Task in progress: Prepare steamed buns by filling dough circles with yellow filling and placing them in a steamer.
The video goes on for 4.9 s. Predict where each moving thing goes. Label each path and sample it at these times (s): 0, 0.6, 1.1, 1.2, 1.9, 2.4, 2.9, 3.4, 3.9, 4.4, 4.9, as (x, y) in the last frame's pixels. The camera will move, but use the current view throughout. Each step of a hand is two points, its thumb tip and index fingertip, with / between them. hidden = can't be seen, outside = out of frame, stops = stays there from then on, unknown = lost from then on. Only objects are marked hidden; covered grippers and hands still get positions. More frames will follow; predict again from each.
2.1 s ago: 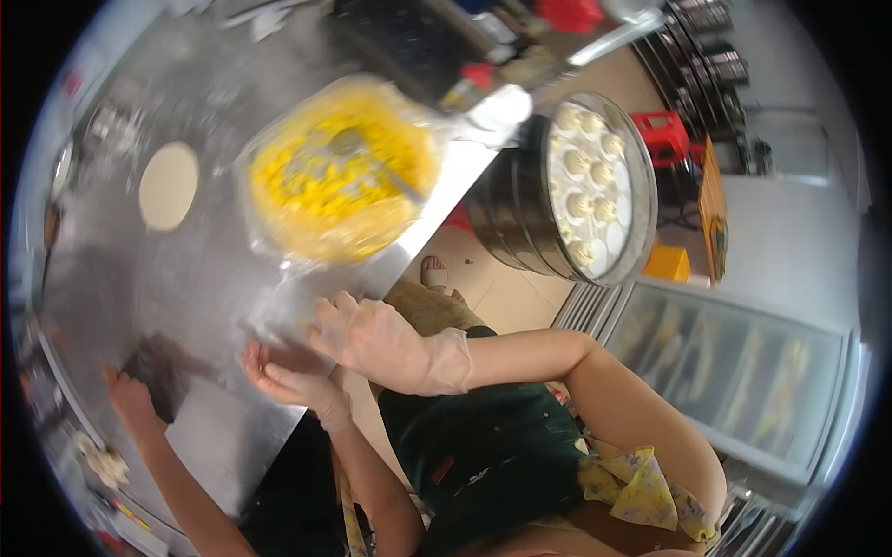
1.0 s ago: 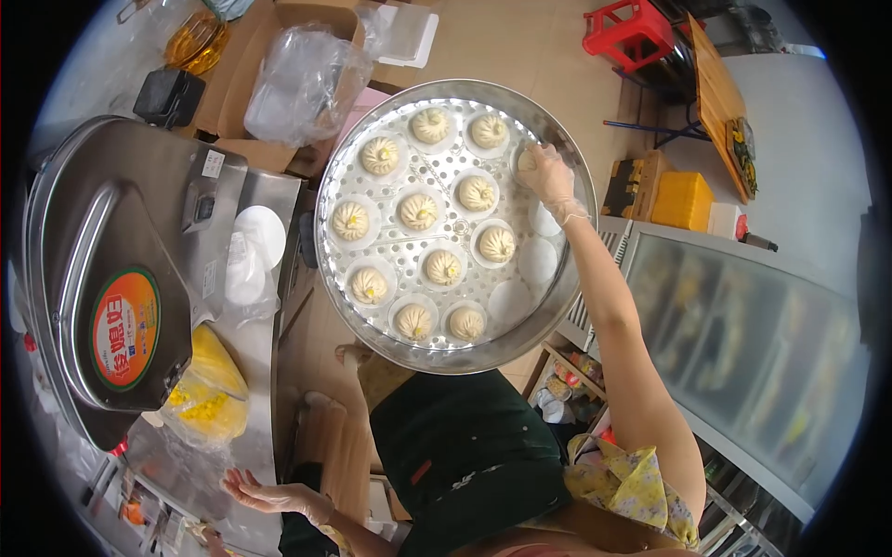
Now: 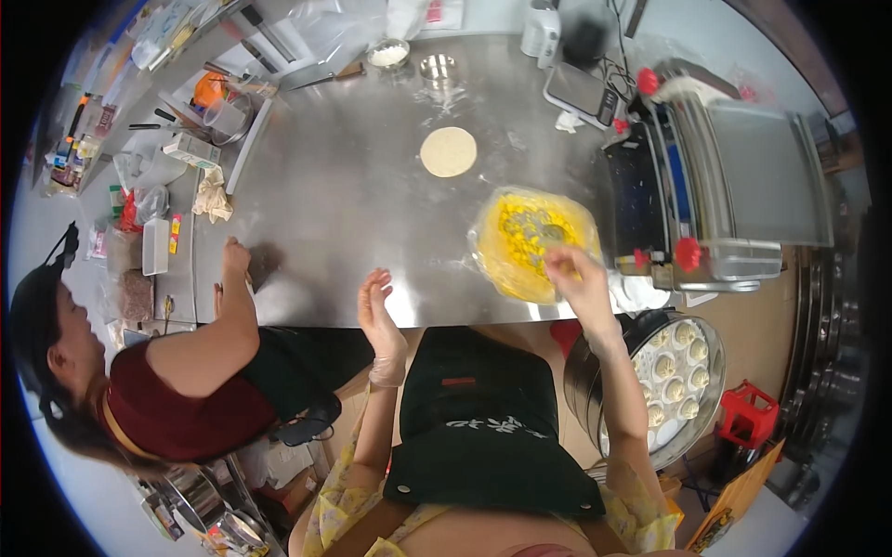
round dough wrapper: (449, 152) (463, 164) (455, 160) (450, 163) (423, 211) (434, 232) (437, 257) (435, 272) (438, 281) (483, 274) (427, 278)
metal spoon: (556, 235) (556, 235) (556, 235) (556, 235) (556, 235) (556, 235) (559, 253) (542, 302) (539, 285) (542, 284) (528, 282)
left hand: (373, 286)/(379, 273) (353, 236)/(362, 227) (369, 220)/(379, 213) (370, 218)/(380, 211) (405, 193)/(429, 175) (412, 211)/(440, 191) (414, 236)/(438, 218) (416, 253)/(438, 240) (425, 263)/(448, 254) (465, 256)/(491, 254) (411, 254)/(440, 247)
right hand: (550, 268)/(552, 252) (475, 151)/(484, 139) (469, 150)/(473, 144) (466, 155)/(468, 147) (463, 221)/(467, 214) (468, 235)/(467, 235) (562, 273)/(565, 272) (556, 332)/(554, 312) (553, 313)/(550, 295) (546, 305)/(544, 295) (535, 309)/(532, 297)

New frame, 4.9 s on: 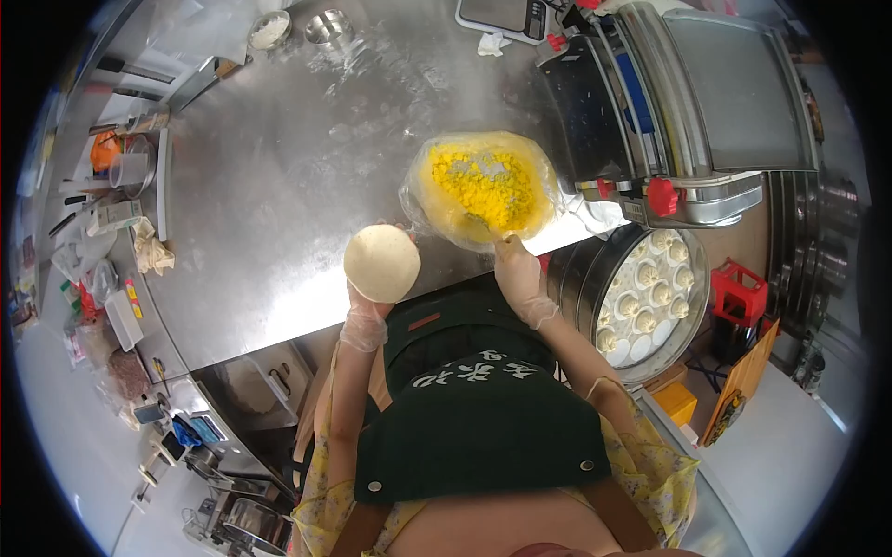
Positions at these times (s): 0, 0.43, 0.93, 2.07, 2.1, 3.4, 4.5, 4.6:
round dough wrapper: (382, 263) (420, 246) (412, 244) (405, 232) (407, 234) (413, 233) (413, 225) (417, 222)
metal spoon: (486, 228) (491, 208) (521, 212) (475, 191) (475, 190) (483, 193) (492, 199) (493, 197)
left hand: (358, 243)/(385, 225) (399, 221)/(430, 208) (391, 227)/(419, 212) (383, 217)/(404, 198) (383, 217)/(404, 199) (387, 222)/(409, 201) (388, 212)/(412, 197) (392, 208)/(416, 194)
right hand: (500, 254)/(495, 241) (502, 227)/(500, 217) (527, 228)/(524, 227) (488, 204)/(487, 203) (488, 205)/(487, 204) (496, 210)/(496, 211) (487, 212)/(485, 217) (490, 213)/(488, 218)

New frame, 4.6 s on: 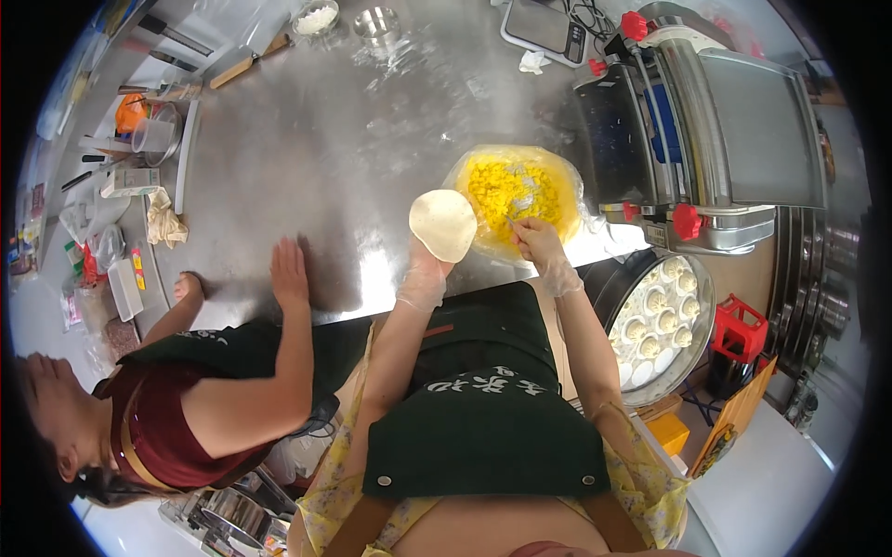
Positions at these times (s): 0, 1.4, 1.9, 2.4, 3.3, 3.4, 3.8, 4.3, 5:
round dough wrapper: (443, 226) (445, 207) (446, 216) (467, 209) (448, 206) (442, 210) (437, 215) (434, 221) (445, 214)
metal spoon: (519, 210) (518, 224) (519, 219) (514, 213) (532, 187) (528, 191) (517, 197) (543, 197) (509, 203)
left hand: (421, 210)/(445, 198) (425, 188)/(447, 176) (427, 196)/(449, 188) (450, 188)/(474, 181) (430, 188)/(451, 173) (424, 190)/(445, 175) (419, 195)/(437, 183) (415, 200)/(438, 186) (427, 194)/(445, 183)
right hand: (514, 225)/(512, 230) (515, 238)/(511, 242) (517, 234)/(511, 235) (521, 233)/(517, 229) (535, 200)/(534, 194) (531, 211)/(529, 206) (526, 218)/(520, 219) (542, 206)/(546, 205) (519, 219)/(514, 219)

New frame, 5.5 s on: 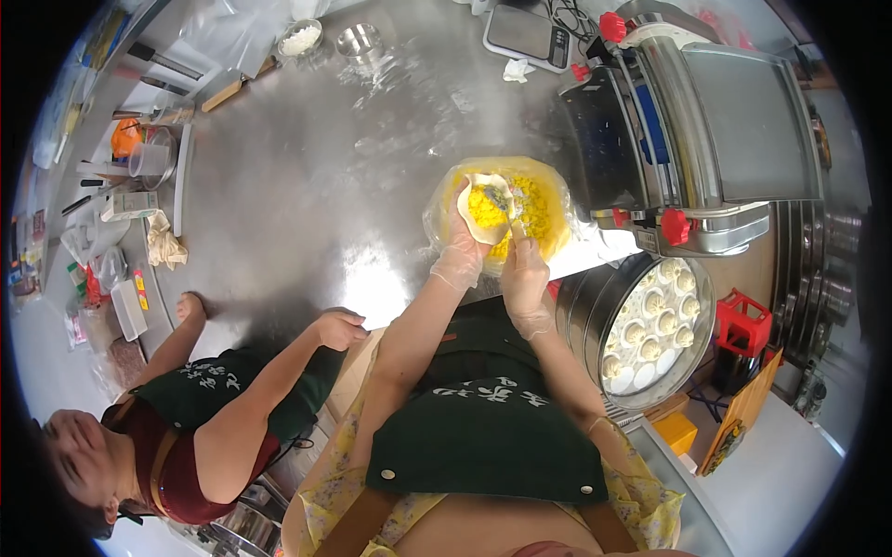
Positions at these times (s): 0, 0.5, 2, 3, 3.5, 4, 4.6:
round dough wrapper: (485, 207) (485, 206) (428, 213) (486, 201) (479, 202) (422, 214) (464, 206)
metal spoon: (505, 207) (504, 224) (512, 226) (493, 204) (504, 220) (489, 213) (502, 211)
left hand: (464, 179)/(491, 177) (462, 179)/(490, 174) (406, 186)/(426, 182) (460, 176)/(493, 171) (452, 175)/(478, 171) (398, 191)/(416, 184) (439, 181)/(461, 176)
right hand: (515, 248)/(517, 228) (516, 247)/(510, 242) (515, 240)/(512, 242) (506, 244)/(508, 224) (522, 240)/(516, 236) (491, 224)/(487, 224) (512, 235)/(510, 229)

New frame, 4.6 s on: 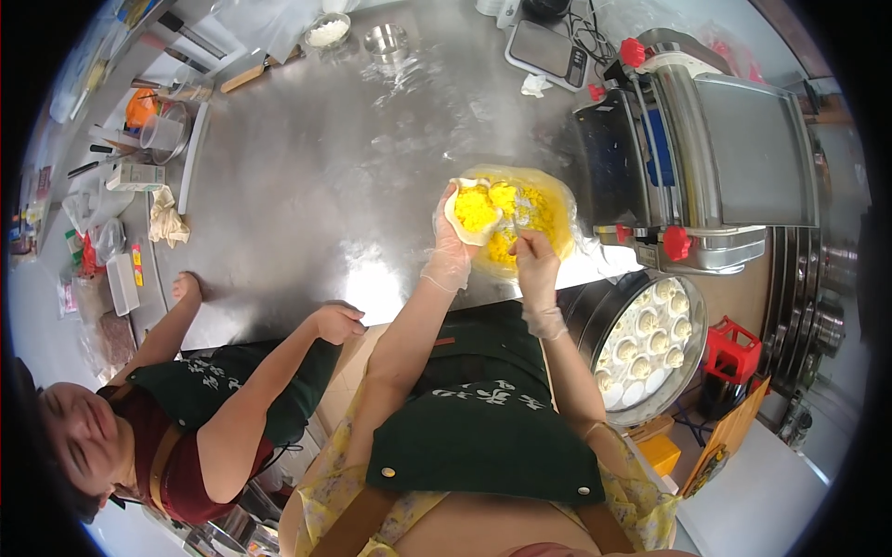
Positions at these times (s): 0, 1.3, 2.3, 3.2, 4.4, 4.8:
round dough wrapper: (474, 210) (487, 206) (475, 218) (467, 222) (473, 231) (477, 236)
left hand: (452, 183)/(474, 181) (466, 176)/(492, 174) (441, 180)/(481, 171) (435, 181)/(470, 172) (443, 189)/(491, 184) (454, 186)/(498, 190)
right hand: (518, 243)/(516, 237) (536, 244)/(534, 229) (509, 248)/(516, 239) (505, 250)/(511, 227) (520, 252)/(518, 225) (516, 258)/(516, 233)

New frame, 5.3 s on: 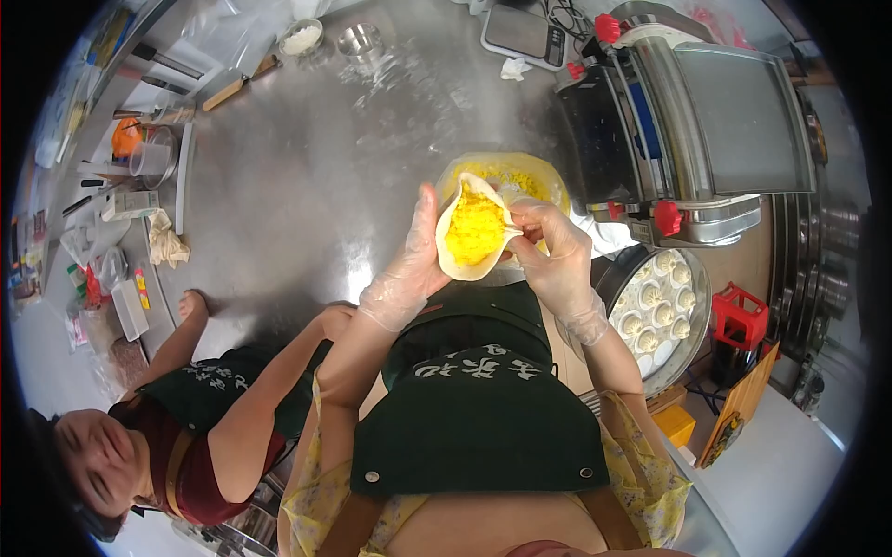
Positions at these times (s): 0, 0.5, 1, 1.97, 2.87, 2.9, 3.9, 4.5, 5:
round dough wrapper: (474, 228) (475, 226) (474, 226) (476, 220) (477, 209) (477, 209) (474, 220) (484, 223) (481, 219)
left hand: (440, 189)/(494, 189) (494, 232)/(487, 200) (493, 210)/(492, 199) (504, 216)/(503, 200) (485, 211)/(485, 186) (488, 218)/(486, 189) (485, 208)/(496, 190) (491, 229)/(503, 197) (490, 214)/(484, 177)

